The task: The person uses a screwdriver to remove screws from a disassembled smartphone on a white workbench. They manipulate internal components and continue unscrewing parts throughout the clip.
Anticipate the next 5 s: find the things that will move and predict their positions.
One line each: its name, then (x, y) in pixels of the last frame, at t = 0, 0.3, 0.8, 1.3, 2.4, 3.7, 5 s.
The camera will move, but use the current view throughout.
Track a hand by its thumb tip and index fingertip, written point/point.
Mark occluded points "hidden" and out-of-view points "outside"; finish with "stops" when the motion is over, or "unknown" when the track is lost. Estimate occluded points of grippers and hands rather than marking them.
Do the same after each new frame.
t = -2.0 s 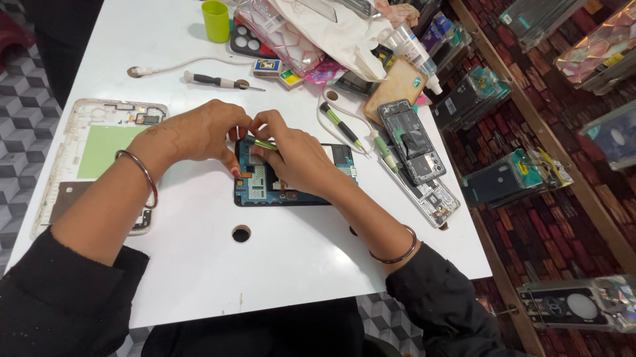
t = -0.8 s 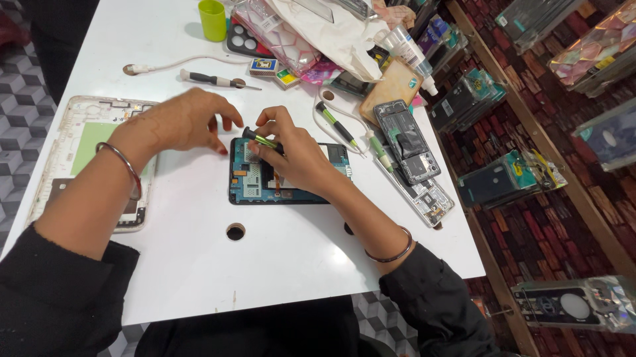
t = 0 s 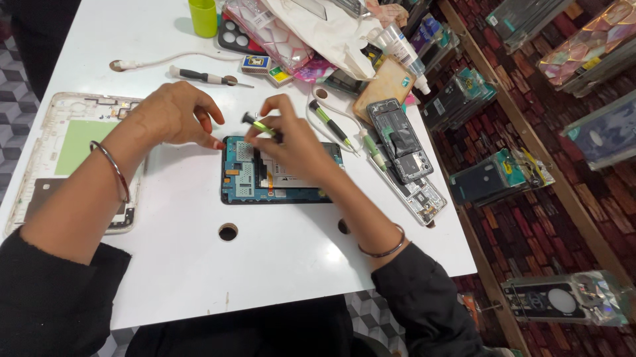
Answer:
green and black precision screwdriver: (269, 132) (248, 146) (244, 153) (244, 153) (277, 117) (269, 119) (255, 125)
left hand: (217, 150)/(216, 126) (212, 157)/(213, 132) (208, 150)/(214, 129) (208, 149)/(214, 128) (224, 156)/(220, 138) (224, 176)/(228, 147) (224, 175)/(224, 147)
right hand: (255, 143)/(267, 117) (230, 151)/(244, 125) (232, 157)/(236, 128) (234, 156)/(234, 132) (261, 107)/(259, 114) (253, 129)/(297, 90) (241, 139)/(277, 91)

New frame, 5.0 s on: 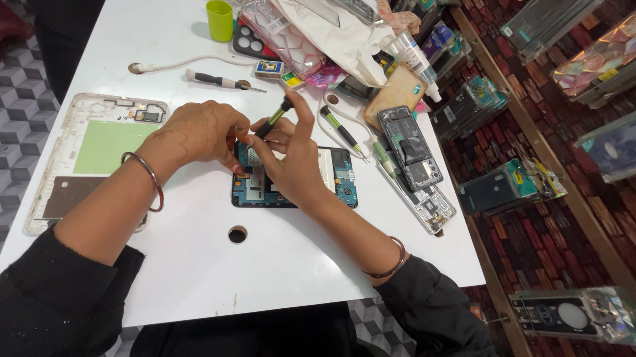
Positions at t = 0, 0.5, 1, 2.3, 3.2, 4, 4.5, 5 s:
green and black precision screwdriver: (268, 125) (256, 132) (248, 133) (246, 130) (247, 129) (254, 130) (259, 124) (259, 122)
left hand: (234, 174)/(236, 146) (236, 174)/(234, 145) (227, 172)/(234, 147) (168, 145)/(172, 139) (176, 145)/(176, 135) (241, 113)/(233, 114) (249, 124)/(241, 133) (242, 144)/(237, 137)
right hand: (254, 138)/(291, 91) (246, 143)/(271, 110) (241, 146)/(258, 108) (237, 146)/(252, 104) (239, 146)/(254, 105) (250, 141)/(268, 106) (254, 137)/(275, 97) (252, 142)/(275, 98)

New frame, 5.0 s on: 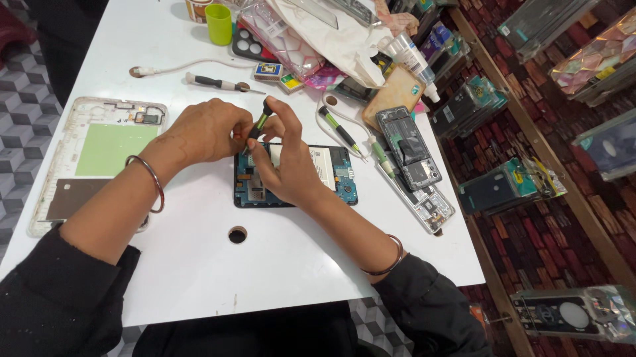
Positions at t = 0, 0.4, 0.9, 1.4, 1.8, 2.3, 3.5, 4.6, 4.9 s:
green and black precision screwdriver: (258, 126) (251, 133) (254, 134) (275, 122) (287, 131) (295, 127) (304, 123) (267, 159) (274, 151)
left hand: (243, 147)/(238, 140) (240, 146)/(236, 140) (248, 135)/(247, 130) (254, 136)/(258, 124) (263, 127)/(268, 112) (261, 128)/(251, 115) (242, 151)/(232, 137) (236, 158)/(232, 145) (234, 171)/(224, 156)
right hand: (252, 146)/(274, 102) (251, 144)/(266, 113) (249, 145)/(268, 117) (263, 129)/(301, 95) (295, 115)/(303, 90) (278, 124)/(265, 116) (282, 124)/(282, 126) (252, 180)/(251, 154) (258, 168)/(262, 145)

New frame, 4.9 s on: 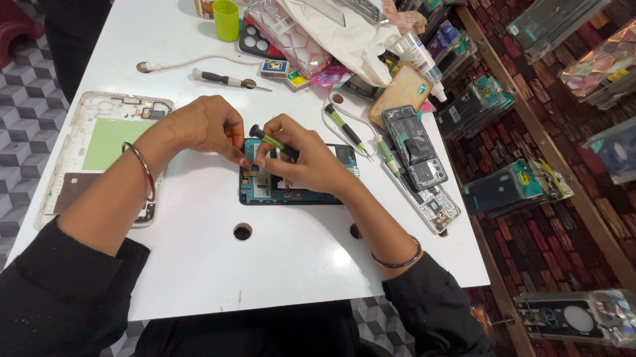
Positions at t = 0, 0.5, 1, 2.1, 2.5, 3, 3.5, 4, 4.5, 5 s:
green and black precision screwdriver: (281, 147) (281, 149) (285, 143) (269, 162) (268, 164) (268, 166) (269, 160) (282, 125) (269, 141) (266, 145)
left hand: (240, 167)/(230, 151) (235, 184)/(221, 160) (234, 188)/(220, 164) (234, 188)/(225, 165) (232, 189)/(225, 166) (232, 188)/(226, 166) (237, 187)/(223, 164) (240, 187)/(222, 164) (236, 193)/(223, 166) (237, 192)/(221, 165)
right hand: (265, 164)/(269, 140) (263, 169)/(267, 143) (263, 158)/(267, 137) (253, 181)/(252, 156) (252, 184)/(251, 158) (252, 184)/(252, 158) (255, 171)/(256, 152) (280, 126)/(298, 79) (269, 141)/(281, 100) (264, 149)/(275, 108)

